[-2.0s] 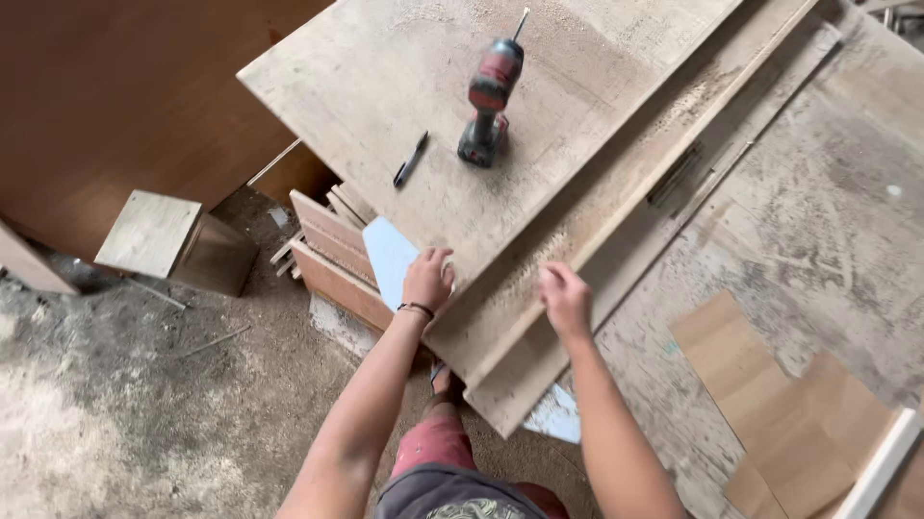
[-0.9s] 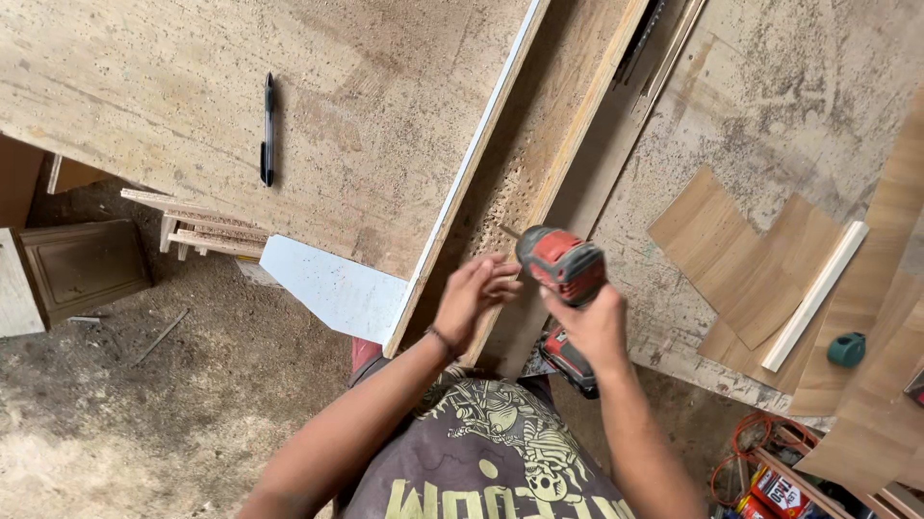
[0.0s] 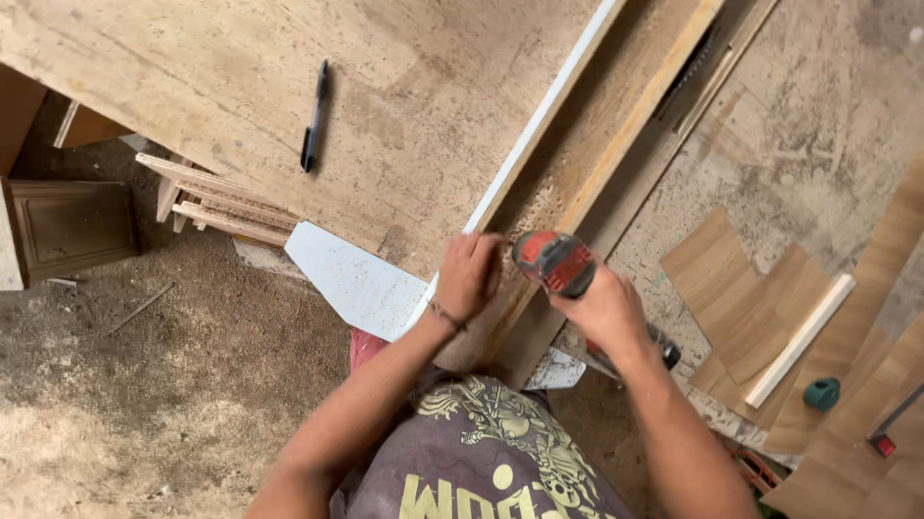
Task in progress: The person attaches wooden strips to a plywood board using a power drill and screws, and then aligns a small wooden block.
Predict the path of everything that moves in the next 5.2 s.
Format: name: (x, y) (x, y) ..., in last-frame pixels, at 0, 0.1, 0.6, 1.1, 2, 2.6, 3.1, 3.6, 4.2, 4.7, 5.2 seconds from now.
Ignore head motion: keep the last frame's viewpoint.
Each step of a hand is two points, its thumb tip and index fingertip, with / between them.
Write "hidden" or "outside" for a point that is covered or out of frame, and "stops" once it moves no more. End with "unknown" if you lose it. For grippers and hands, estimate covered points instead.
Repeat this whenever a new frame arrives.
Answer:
red and black cordless drill: (577, 288) (579, 287) (584, 290) (719, 381) (766, 396) (772, 392) (787, 398) stops
green tape measure: (822, 394) (822, 394) (822, 394) (822, 394) (822, 394) (822, 394) (822, 394) (862, 403) (679, 390) (703, 215) (707, 168)
long plywood channel fence: (606, 130) (606, 130) (606, 130) (623, 84) (628, 100) (619, 103) (643, 93) (643, 93) (643, 93) (622, 55) (615, 59)
left hand: (498, 258)/(505, 244) (496, 248)/(510, 229) (504, 246)/(505, 244) (510, 236)/(504, 233) (488, 210)/(477, 176) (486, 205)/(483, 178) (501, 244)/(492, 215) unknown
right hand: (552, 295)/(569, 277) (550, 296)/(572, 269) (552, 298)/(572, 288) (690, 361)/(714, 342) (733, 376)/(733, 359) (729, 376)/(742, 360) (791, 407)/(822, 418) (879, 405)/(865, 400) (678, 401)/(683, 357) (689, 218)/(701, 197) (691, 171)/(708, 149)

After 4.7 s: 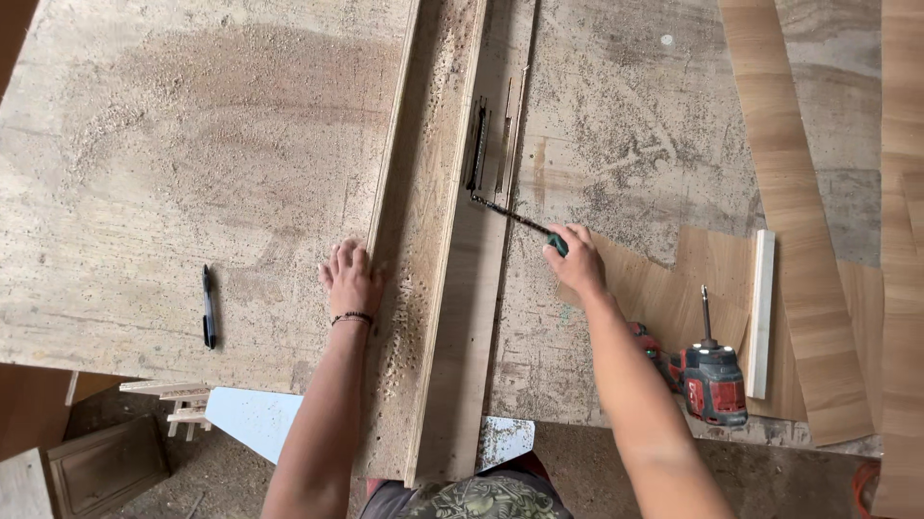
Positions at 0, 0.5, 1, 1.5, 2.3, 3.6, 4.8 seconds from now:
red and black cordless drill: (699, 378) (699, 378) (699, 378) (699, 378) (699, 378) (699, 378) (445, 361)
green tape measure: (557, 245) (549, 208) (550, 206) (548, 208) (545, 212) (568, 278) (568, 278)
long plywood channel fence: (423, 166) (426, 169) (424, 167) (423, 164) (422, 163) (418, 185) (418, 185)
right hand: (547, 253)/(550, 232) (537, 215)/(541, 193) (537, 213)/(542, 190) (533, 212)/(540, 190) (532, 210)/(538, 191) (559, 378)/(566, 384) (431, 379)/(449, 372)

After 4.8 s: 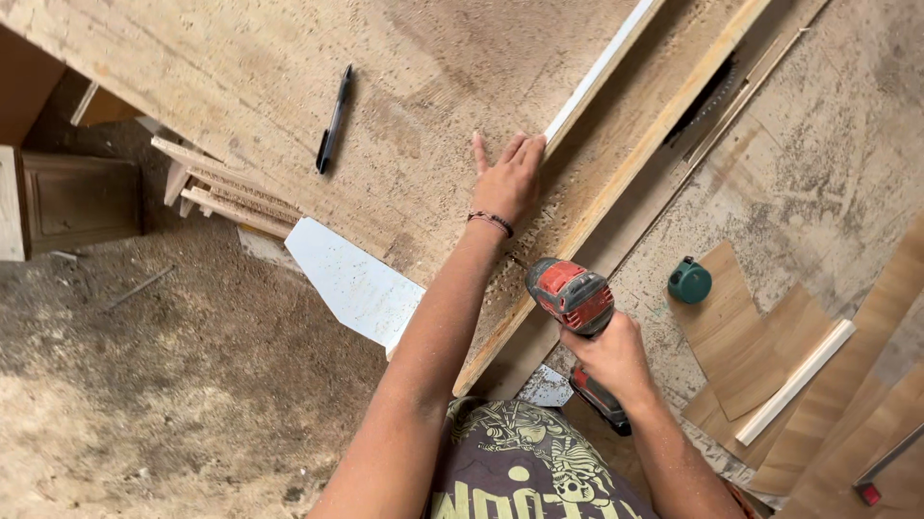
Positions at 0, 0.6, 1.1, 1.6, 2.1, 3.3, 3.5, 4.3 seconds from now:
red and black cordless drill: (580, 320) (585, 312) (580, 292) (595, 326) outside (875, 502) stops
left hand: (537, 176)/(544, 141) (532, 177)/(544, 141) (526, 175)/(543, 137) (524, 168)/(545, 136) (605, 274)/(629, 249) (578, 391)/(545, 373) (565, 390)/(528, 370) (719, 297)/(698, 288)
right hand: (562, 331)/(581, 333) (570, 326)/(580, 313) (563, 308)/(575, 295) (580, 331)/(591, 323) (876, 515)/outside (731, 489)/(712, 467) (735, 488)/(719, 467) (719, 473)/(711, 464)

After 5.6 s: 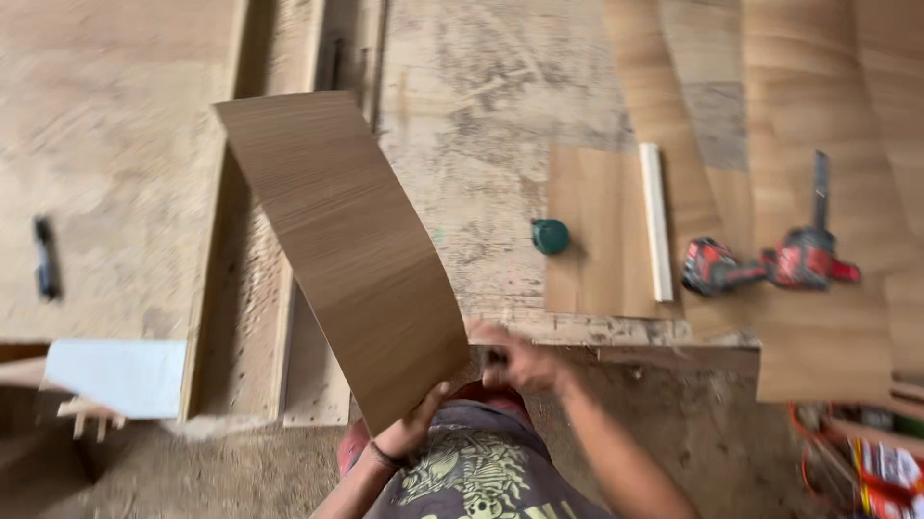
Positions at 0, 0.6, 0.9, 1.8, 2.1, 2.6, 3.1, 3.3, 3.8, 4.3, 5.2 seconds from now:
green tape measure: (550, 236) (550, 236) (550, 236) (156, 301) (90, 315) (110, 300) stops
rectangular wood-grain veneer sheet: (354, 252) (413, 311) (338, 300) outside outside (125, 433) (418, 272) (425, 247) (410, 222) (408, 167) (416, 110)
pale wooden stick: (655, 221) (655, 221) (657, 221) (140, 296) (85, 314) (111, 235) stops
left hand: (442, 389)/(434, 372) (312, 333)/(359, 309) (286, 321)/(291, 308) outside outside outside/(80, 516) (375, 318)/(381, 329) (381, 309)/(380, 307) (311, 282)/(298, 265) (306, 279)/(295, 261) (303, 276)/(297, 258)
right hand: (485, 359)/(469, 314) (536, 310)/(530, 300) (649, 241)/(663, 236) (188, 315)/(165, 276) (110, 320)/(68, 299) (123, 240)/(93, 211) (431, 304)/(428, 310) (432, 275)/(430, 279) (403, 246)/(404, 253) (400, 187)/(401, 199) (400, 137)/(400, 139)

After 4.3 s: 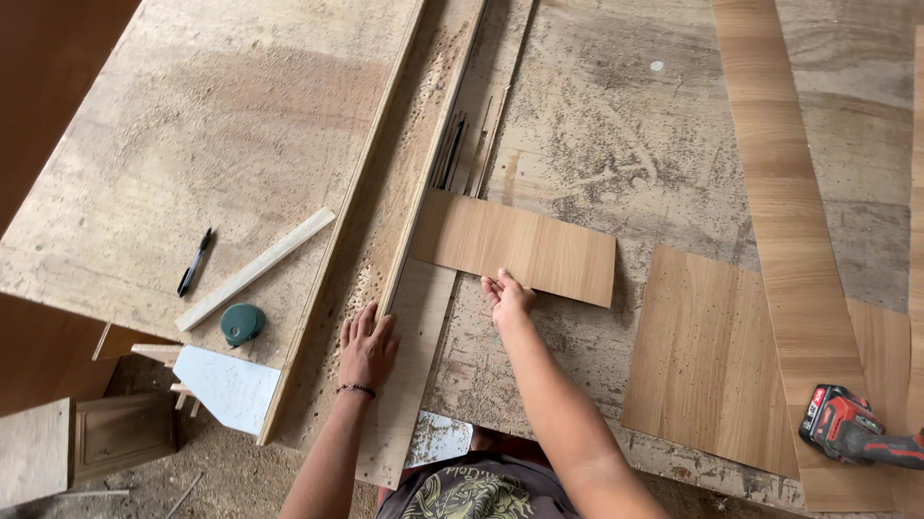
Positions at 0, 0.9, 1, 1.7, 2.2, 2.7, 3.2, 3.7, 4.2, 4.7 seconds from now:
rectangular wood-grain veneer sheet: (513, 248) (533, 197) (534, 192) (568, 178) (628, 306) (626, 295) (615, 300) stops
pale wooden stick: (256, 270) (256, 270) (256, 270) (256, 270) (256, 270) (256, 270) (256, 270) (258, 273) (257, 302) (302, 391)
narrow veneer strip: hidden hidden hidden (483, 194) (483, 194) (489, 208) (458, 245) (293, 401) (161, 478) (11, 455)
left hand: (399, 338)/(394, 318) (397, 336)/(396, 318) (397, 337)/(396, 318) (398, 335)/(395, 317) (456, 297)/(450, 292) (464, 246)/(454, 247) (458, 284)/(456, 288) (280, 260)/(273, 241) (272, 303)/(264, 276) (291, 340)/(352, 372)
right hand: (502, 266)/(500, 276) (511, 220)/(511, 221) (512, 216)/(513, 216) (543, 201)/(540, 204) (605, 323)/(592, 333) (605, 318)/(591, 331) (563, 301)/(547, 318) (423, 395)/(416, 398) (398, 421)/(410, 414) (337, 326)/(334, 291)

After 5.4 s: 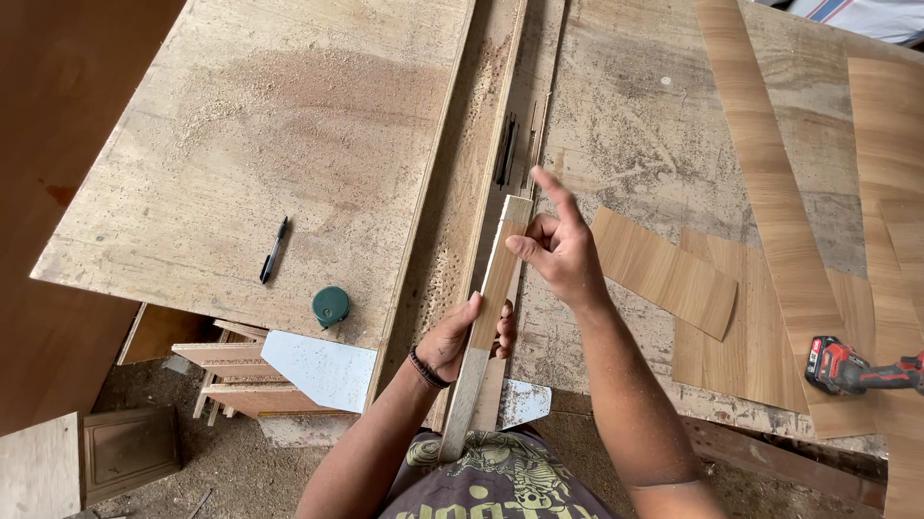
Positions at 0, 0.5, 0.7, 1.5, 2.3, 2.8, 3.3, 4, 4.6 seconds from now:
pale wooden stick: (484, 329) (483, 316) (479, 315) (488, 341) (480, 343) (495, 354) (580, 377) (788, 422) (916, 469)
narrow veneer strip: (498, 285) (497, 272) (492, 278) (498, 356) (486, 367) (519, 388) (891, 512) outside outside
left hand: (482, 294)/(510, 312) (472, 280)/(504, 302) (467, 283)/(501, 308) (473, 333)/(519, 344) (469, 345)/(521, 339) (485, 354)/(534, 352) (607, 390)/(595, 372) (797, 450)/(799, 418) (886, 506)/(897, 458)
right hand: (513, 239)/(530, 183) (517, 251)/(479, 239) (512, 251)/(476, 235) (538, 265)/(494, 253) (530, 268)/(482, 250) (554, 276)/(515, 272) (651, 328)/(660, 299) (848, 457)/(867, 430) (858, 478)/(904, 461)

